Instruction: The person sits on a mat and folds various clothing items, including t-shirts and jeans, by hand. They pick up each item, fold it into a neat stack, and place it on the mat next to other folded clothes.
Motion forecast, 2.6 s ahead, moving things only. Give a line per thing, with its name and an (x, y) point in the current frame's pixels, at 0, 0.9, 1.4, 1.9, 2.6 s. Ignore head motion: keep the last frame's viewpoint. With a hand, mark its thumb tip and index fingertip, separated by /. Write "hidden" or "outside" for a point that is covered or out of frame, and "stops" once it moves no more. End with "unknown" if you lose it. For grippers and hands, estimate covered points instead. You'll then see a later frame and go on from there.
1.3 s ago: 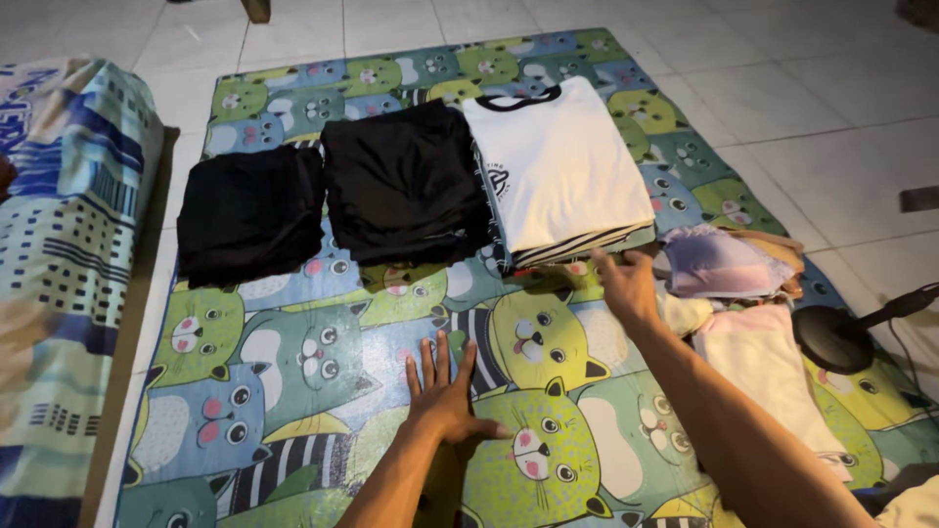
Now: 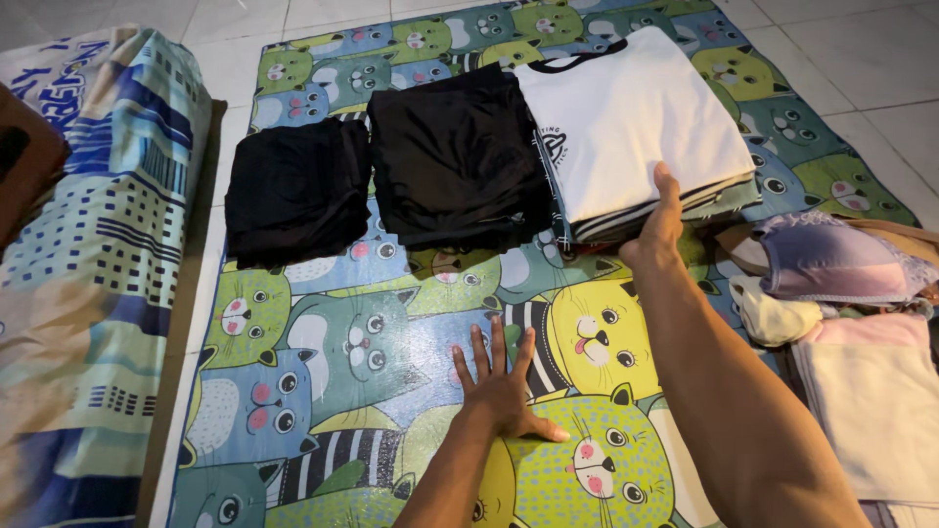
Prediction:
stack of folded shirts with white t-shirt on top: (635, 138) (651, 167) (663, 213) (660, 222) (651, 242)
left hand: (563, 443)/(526, 327) (532, 332)/(524, 317) (541, 373)/(516, 338) (531, 378)/(515, 352) (496, 421)/(518, 396)
right hand: (662, 167)/(644, 164) (690, 226)/(664, 213) (709, 281)/(681, 269) (710, 286)/(679, 284) (720, 312)/(736, 322)

